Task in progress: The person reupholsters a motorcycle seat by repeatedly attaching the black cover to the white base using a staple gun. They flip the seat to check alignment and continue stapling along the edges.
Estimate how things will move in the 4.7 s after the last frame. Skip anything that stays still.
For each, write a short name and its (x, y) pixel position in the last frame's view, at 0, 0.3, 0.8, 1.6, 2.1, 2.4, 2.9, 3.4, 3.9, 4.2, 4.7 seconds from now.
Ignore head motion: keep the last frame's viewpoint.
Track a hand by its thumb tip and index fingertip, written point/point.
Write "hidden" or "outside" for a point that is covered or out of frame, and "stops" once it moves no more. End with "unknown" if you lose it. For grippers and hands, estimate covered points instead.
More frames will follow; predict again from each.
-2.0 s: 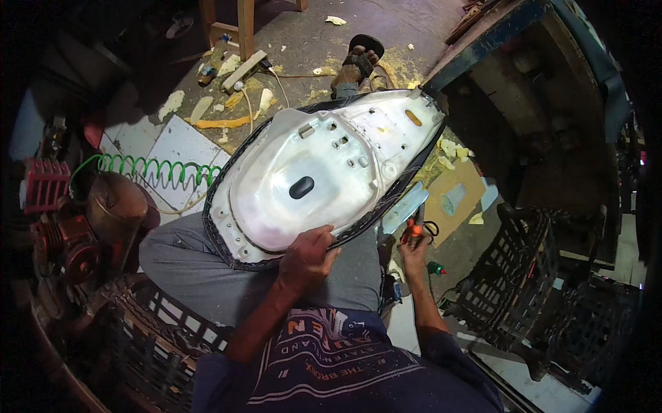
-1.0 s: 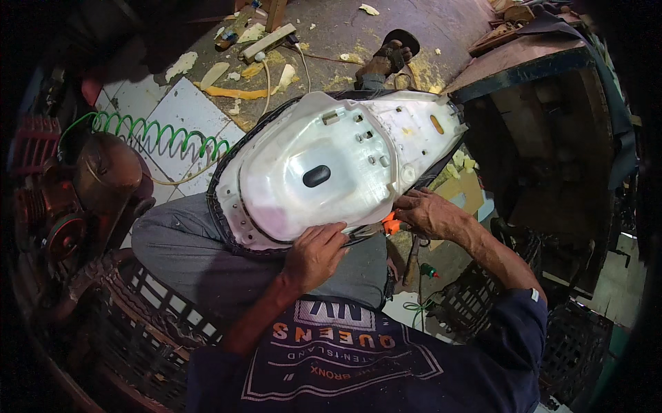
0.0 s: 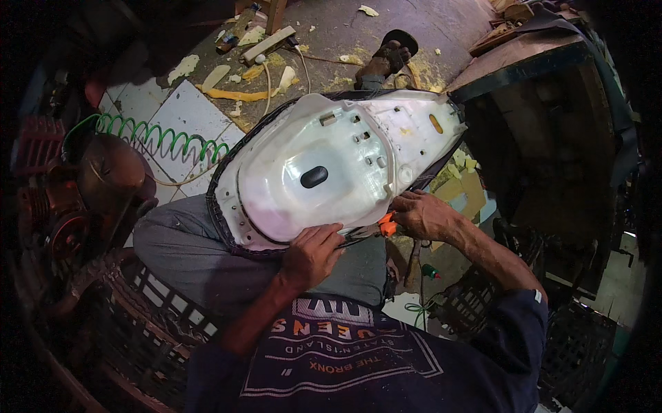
motorcycle seat with black cover and white base: (332, 166) (332, 166) (349, 164) (317, 229) (375, 270) (377, 271) (349, 173) (352, 176) (384, 198) (419, 198) (409, 208)
orange-handled pliers: (385, 225) (386, 232) (392, 271) hidden hidden hidden (396, 261) stops
left hand: (339, 253)/(339, 240) (337, 253)/(338, 240) (338, 248)/(348, 224) (117, 186)/(113, 157) (460, 238)/(454, 187) (470, 202)/(416, 177) (415, 35)/(375, 46) (407, 58)/(361, 58) (450, 119)/(447, 92) (455, 184)/(479, 142) (452, 250)/(486, 194)
right hand: (400, 228)/(393, 221) (395, 248)/(394, 242) (383, 274)/(389, 277) (465, 180)/(456, 173) (500, 225)/(499, 214) (498, 234)/(495, 220) (426, 234)/(393, 224) (465, 204)/(440, 187) (436, 210)/(417, 190) (451, 227)/(434, 202) (437, 228)/(421, 215)

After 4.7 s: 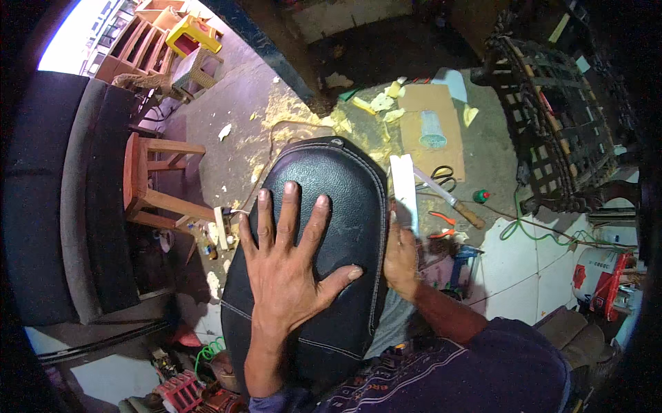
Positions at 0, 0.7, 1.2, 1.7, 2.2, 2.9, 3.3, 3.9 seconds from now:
motorcycle seat with black cover and white base: (312, 268) (298, 279) (297, 282) (218, 330) (114, 388) (181, 315) (227, 307) (278, 291)
left hand: (355, 265)/(319, 201) (363, 227)/(357, 203) (343, 206)/(336, 196) (218, 208)/(201, 188) unknown
right hand: (387, 215)/(374, 216) (352, 204)/(350, 187) (338, 271)/(358, 242) (249, 289)/(244, 267) (396, 237)/(389, 212) (350, 207)/(320, 203) (296, 138)/(298, 116) (324, 130)/(335, 115)

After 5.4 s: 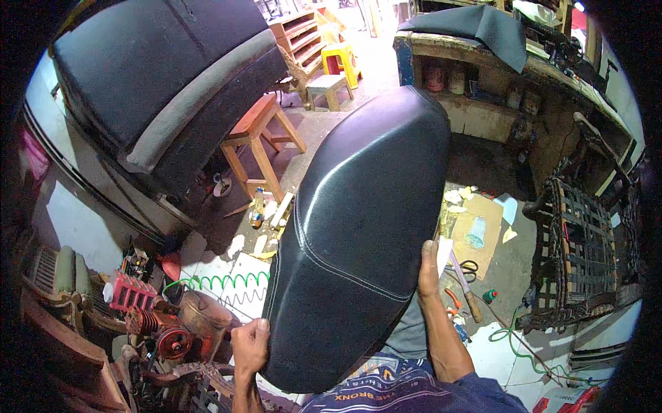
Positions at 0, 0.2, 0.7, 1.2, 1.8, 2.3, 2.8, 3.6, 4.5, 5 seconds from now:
motorcycle seat with black cover and white base: (357, 237) (344, 228) (329, 260) (315, 261) (321, 259) (315, 251) (319, 251) (320, 239) (334, 239) (341, 247)
left hand: (264, 319)/(259, 336) (263, 332)/(251, 346) (319, 307)/(297, 324) (306, 310)/(289, 319) (295, 290)/(295, 305) (283, 286)/(284, 306) (306, 289)/(294, 296) (300, 279)/(284, 274) (338, 273)/(325, 265) (370, 283)/(364, 273)
right hand: (425, 242)/(436, 234) (408, 222)/(402, 216) (361, 223)/(362, 210) (310, 281)/(308, 271) (302, 277)/(299, 267) (303, 288)/(294, 277) (288, 283)/(299, 274) (297, 264)/(302, 257) (333, 249)/(332, 236) (445, 345)/(462, 341)

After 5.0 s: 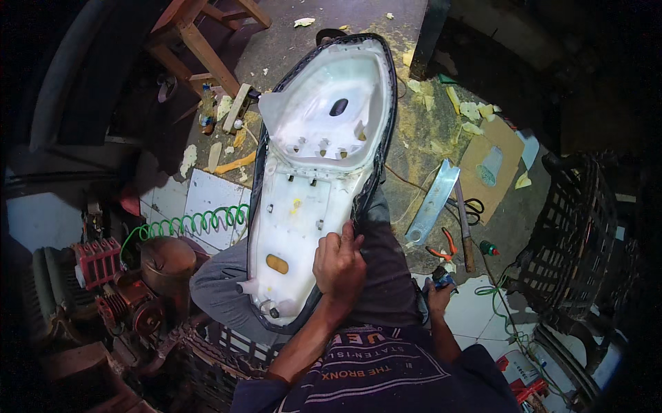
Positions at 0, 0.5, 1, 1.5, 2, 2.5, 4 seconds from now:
motorcycle seat with black cover and white base: (316, 181) (349, 193) (354, 193) (358, 192) (357, 192) (353, 190) (351, 191)
blue pneumatic staple gun: (442, 280) (460, 271) (409, 219) (392, 210) (414, 205) (412, 202) (406, 216)
left hand: (357, 239)/(349, 224) (388, 254)/(384, 233) (396, 253)/(395, 235) (397, 252)/(395, 245) (398, 247)/(393, 227) (396, 245)/(393, 228) (392, 261)/(387, 238)
right hand: (430, 283)/(447, 280) (462, 267)/(457, 271) (416, 241)/(428, 229) (405, 232)/(421, 225) (413, 227)/(429, 222) (410, 218)/(429, 213) (404, 243)/(424, 235)

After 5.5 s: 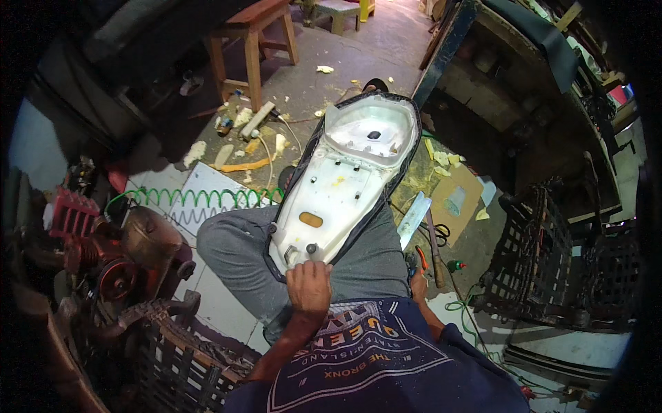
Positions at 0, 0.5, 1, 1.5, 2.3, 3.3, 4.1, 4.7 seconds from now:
motorcycle seat with black cover and white base: (346, 181) (340, 198) (309, 178) (308, 168) (318, 164) (264, 178) stops
blue pneumatic staple gun: (411, 271) hidden hidden hidden (430, 259) hidden hidden hidden
left hand: (329, 270)/(323, 271) (244, 258)/(240, 269) (241, 252)/(213, 243) (219, 240)/(212, 245) (209, 242)/(211, 262) (166, 191)/(174, 208) (173, 207)/(182, 212) (160, 185)/(164, 216)
right hand: (406, 277)/(412, 276) (407, 188)/(412, 171) (264, 228)/(259, 199) (234, 216)/(246, 208) (255, 252)/(243, 209) (385, 207)/(382, 196) (284, 259)/(282, 220) (243, 262)/(222, 227)

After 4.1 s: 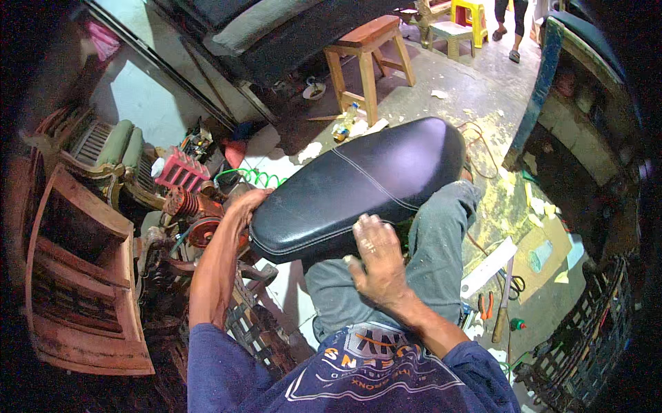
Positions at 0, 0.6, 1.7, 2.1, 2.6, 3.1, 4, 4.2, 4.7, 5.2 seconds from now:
motorcycle seat with black cover and white base: (357, 188) (353, 186) (361, 191) (377, 196) (414, 218) (430, 229) (447, 233) stops
blue pneumatic staple gun: hidden hidden hidden hidden hidden (466, 330) (482, 292) (474, 295) (480, 278) (480, 272)
left hand: (276, 193)/(283, 199) (266, 173)/(266, 198) (281, 204)/(274, 214) (332, 242)/(317, 228) (433, 312)/(429, 297) (449, 333)/(445, 311) (458, 337)/(456, 317) (460, 343)/(461, 330) (462, 337)/(461, 320) (459, 340)/(460, 324)
right hand: (350, 261)/(357, 226) (316, 251)/(308, 219) (293, 189)/(308, 186) (318, 197)/(343, 202) (452, 266)/(446, 267) (453, 325)/(464, 329) (474, 302)/(480, 295) (468, 304)/(472, 298) (470, 286)/(481, 285) (468, 283)/(485, 279)

